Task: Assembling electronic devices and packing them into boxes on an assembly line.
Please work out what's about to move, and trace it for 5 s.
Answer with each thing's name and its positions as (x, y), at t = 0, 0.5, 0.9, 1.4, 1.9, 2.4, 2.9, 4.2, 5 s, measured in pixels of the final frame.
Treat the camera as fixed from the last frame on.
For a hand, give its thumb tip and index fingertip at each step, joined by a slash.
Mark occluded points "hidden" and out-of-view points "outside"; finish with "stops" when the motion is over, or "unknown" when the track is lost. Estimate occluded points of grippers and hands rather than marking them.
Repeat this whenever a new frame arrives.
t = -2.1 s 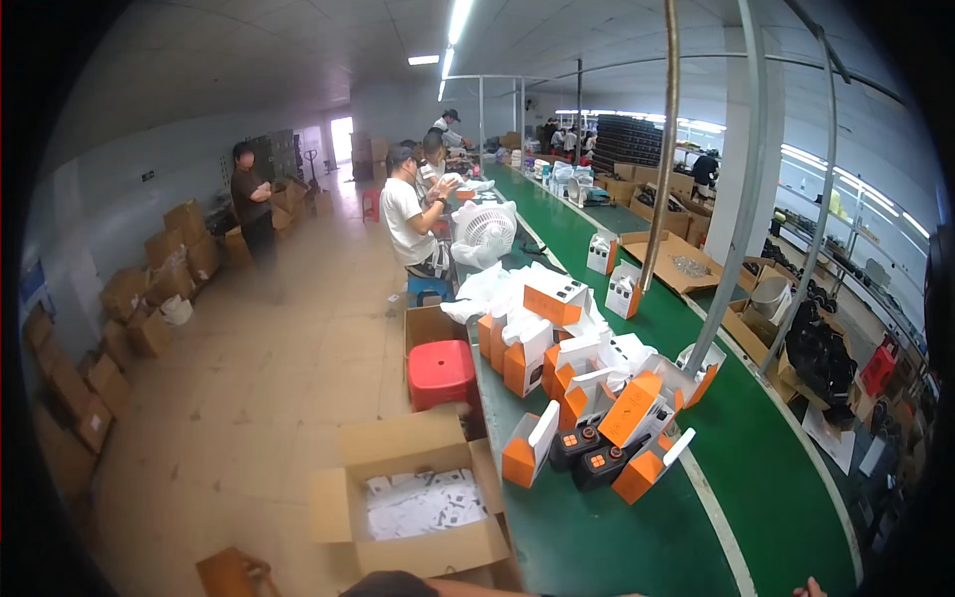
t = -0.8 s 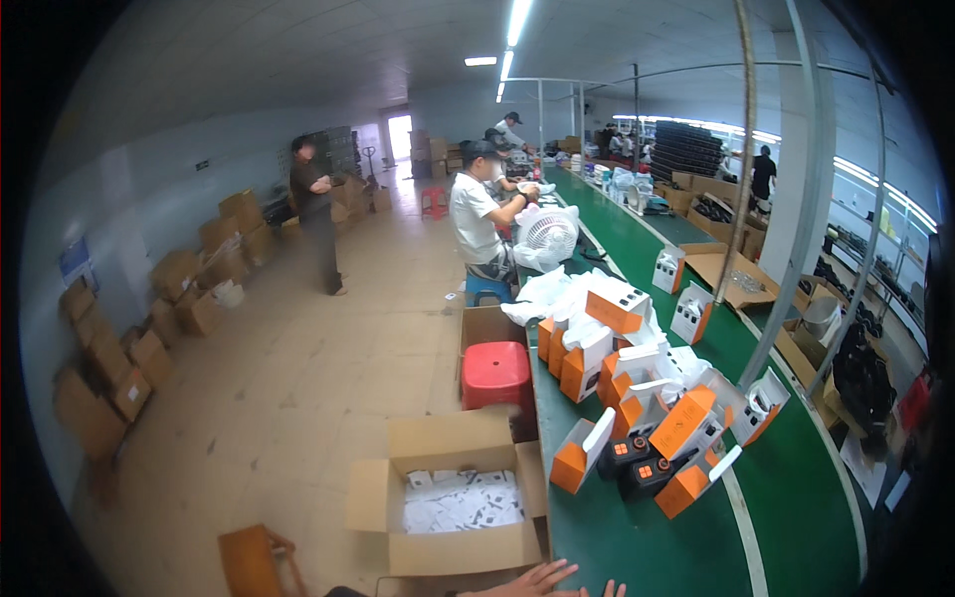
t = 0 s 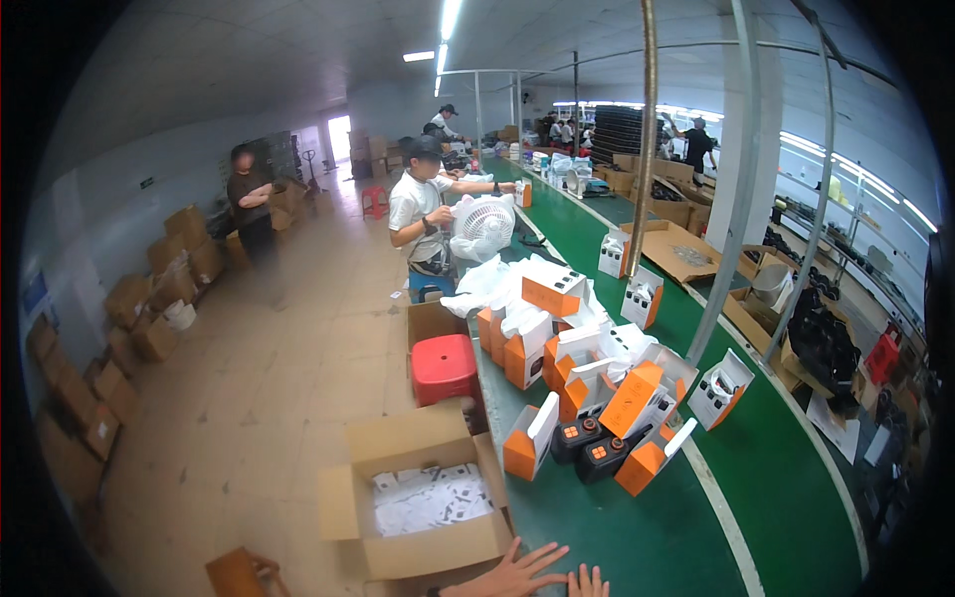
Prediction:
white and orange product box: (721, 390) (721, 390) (721, 390) (741, 412) (694, 577) (694, 577) (692, 574) (682, 573) (665, 589)
left hand: outside/(570, 578) outside/(569, 580) (699, 542)/(711, 493) (742, 427)/(721, 376) outside/(649, 515) (660, 585)/(676, 526) (660, 586)/(681, 530) (653, 573)/(675, 558) outside

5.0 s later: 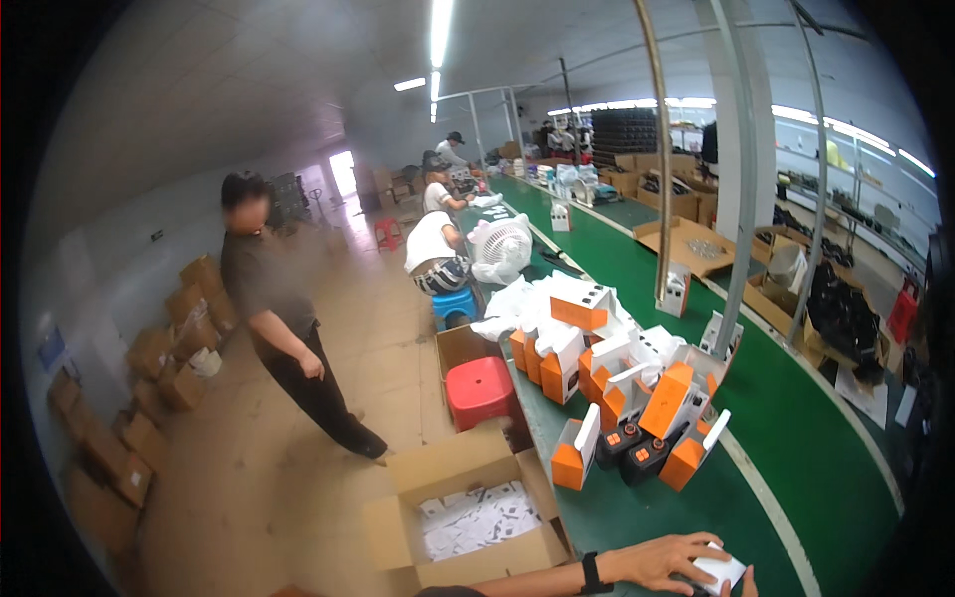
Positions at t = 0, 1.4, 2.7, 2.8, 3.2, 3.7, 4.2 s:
left hand: (695, 591)/(711, 584) (639, 591)/(661, 565) outside outside outside outside outside

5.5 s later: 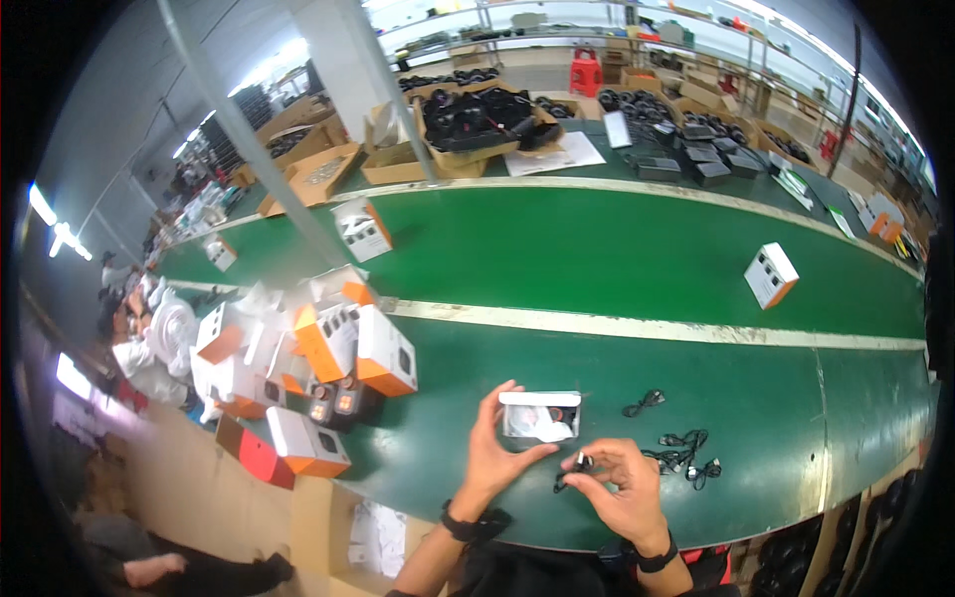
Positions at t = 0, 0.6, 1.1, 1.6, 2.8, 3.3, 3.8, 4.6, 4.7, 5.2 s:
white and orange product box: (540, 416) (532, 423) (530, 406) (544, 409) (524, 415) (624, 352) (767, 252) stops
white and orange product box: (363, 228) (363, 228) (363, 228) (363, 228) (363, 228) (363, 228) (438, 225) (526, 436) (527, 433) (516, 431)
bundled black cable: (643, 403) (643, 403) (643, 403) (643, 403) (643, 403) (643, 403) (643, 403) (567, 473) (530, 456) (529, 433)
left hand: (558, 445)/(514, 385) (560, 416)/(534, 386) (550, 426)/(527, 382) (537, 402)/(538, 384) (546, 446)/(563, 425) (466, 258)/(409, 244) (453, 247)/(429, 232) (535, 441)/(512, 399) stops
right hand: (571, 477)/(586, 450) (561, 427)/(544, 403) (559, 430)/(549, 405) (572, 456)/(571, 431) (579, 442)/(579, 413) (650, 370)/(671, 340) (722, 413)/(722, 394) (564, 490)/(551, 470) (535, 478)/(526, 467) (549, 446)/(548, 433)

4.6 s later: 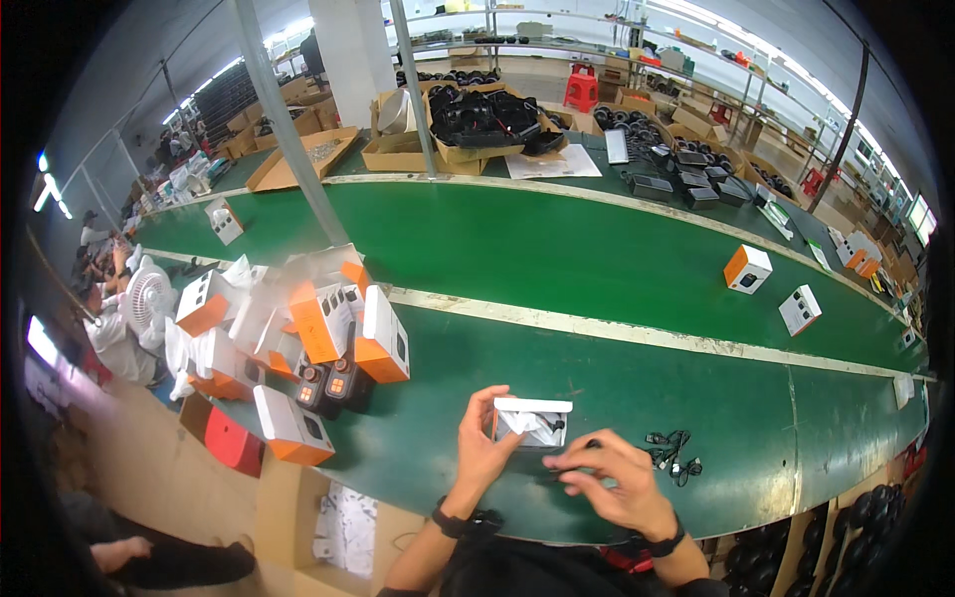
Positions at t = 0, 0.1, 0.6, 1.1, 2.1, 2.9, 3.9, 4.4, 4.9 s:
white and orange product box: (531, 422) (531, 420) (528, 414) (521, 425) (525, 445) (507, 449) (662, 308) (706, 273) (706, 273)
pair of black devices with orange buttons: (331, 384) (331, 384) (331, 384) (331, 384) (331, 384) (331, 384) (331, 384) (331, 384) (367, 404)
bundled black cable: (575, 457) (537, 441) (531, 421) (542, 419) hidden hidden hidden hidden hidden
left hand: (531, 431)/(511, 389) (529, 428)/(508, 388) (527, 430)/(513, 389) (541, 435)/(531, 387) (526, 479)/(536, 438) (525, 455)/(546, 432) (478, 469)/(482, 446) (371, 393)/(303, 372) (407, 413)/(349, 376)
right hand: (571, 474)/(563, 452) (541, 463)/(536, 451) (551, 435)/(550, 421) (565, 425)/(563, 415) (560, 462)/(554, 435) (563, 451)/(561, 431) (679, 332)/(688, 293) (654, 406)/(659, 364) (644, 408)/(651, 378)

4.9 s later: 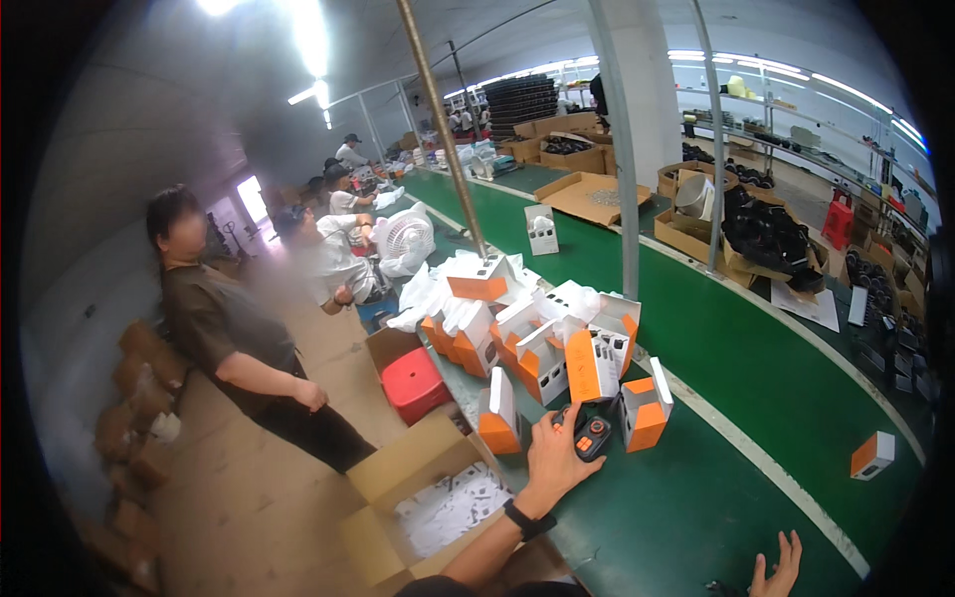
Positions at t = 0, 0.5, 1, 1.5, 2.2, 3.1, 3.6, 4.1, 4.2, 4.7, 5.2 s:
pair of black devices with orange buttons: (582, 434) (540, 483) (417, 387) (404, 343) (396, 301) hidden hidden hidden hidden hidden hidden
left hand: (603, 459)/(580, 404) (561, 512)/(514, 448) (427, 393)/(393, 370) (426, 350)/(386, 329) (411, 308)/(373, 293) (377, 417)/(354, 392) (708, 485)/(715, 435) (748, 414)/(750, 399) (736, 424)/(739, 412) (737, 421)/(742, 413) (743, 422)/(748, 415)
right hand: (769, 555)/(789, 534) (766, 559)/(782, 540) (770, 560)/(787, 540) (778, 577)/(794, 559) (797, 587)/(813, 573) outside/(793, 593) outside outside outside outside outside

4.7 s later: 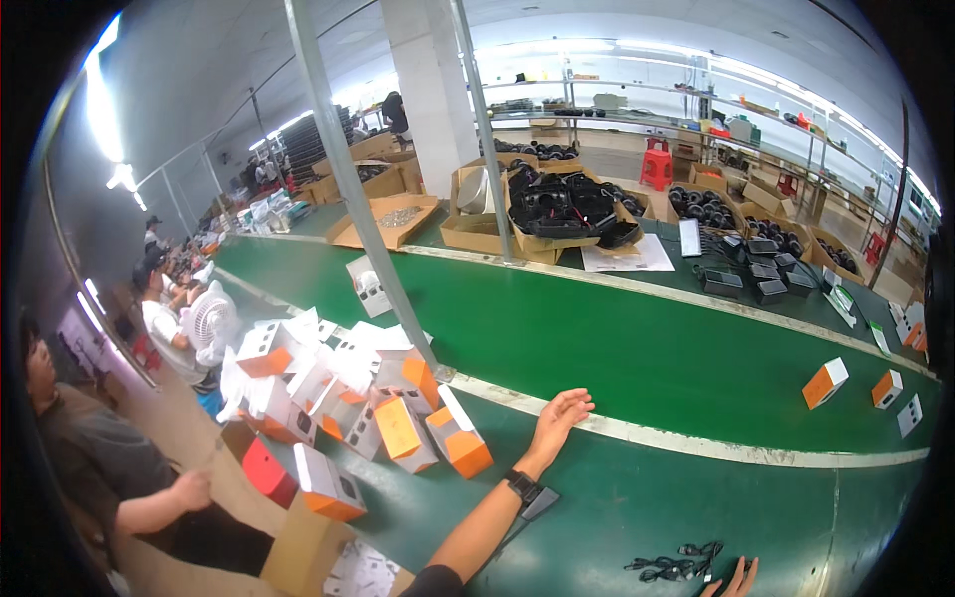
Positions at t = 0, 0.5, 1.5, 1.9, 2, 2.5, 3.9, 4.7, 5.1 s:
white and orange product box: (370, 285) (370, 285) (370, 285) (370, 285) (370, 285) (370, 285) (444, 284) (588, 514) (590, 520)
bundled black cable: (733, 569) (740, 569) (738, 570) (739, 570) (739, 568) (739, 568) hidden (663, 567) (639, 566)
left hand: (585, 403)/(589, 391) (592, 402)/(597, 391) (591, 402)/(595, 390) (591, 402)/(595, 391) (592, 403)/(596, 391) (593, 404)/(596, 392) (469, 289)/(421, 290) (603, 552)/(544, 489) (595, 519)/(561, 464)
right hand: (725, 578)/(750, 558) (739, 574)/(754, 566) (741, 572)/(751, 565) (740, 576)/(755, 570) (741, 576)/(751, 573) (741, 573)/(750, 571) (737, 587)/(747, 578) (651, 578)/(670, 558) (628, 566)/(644, 550)

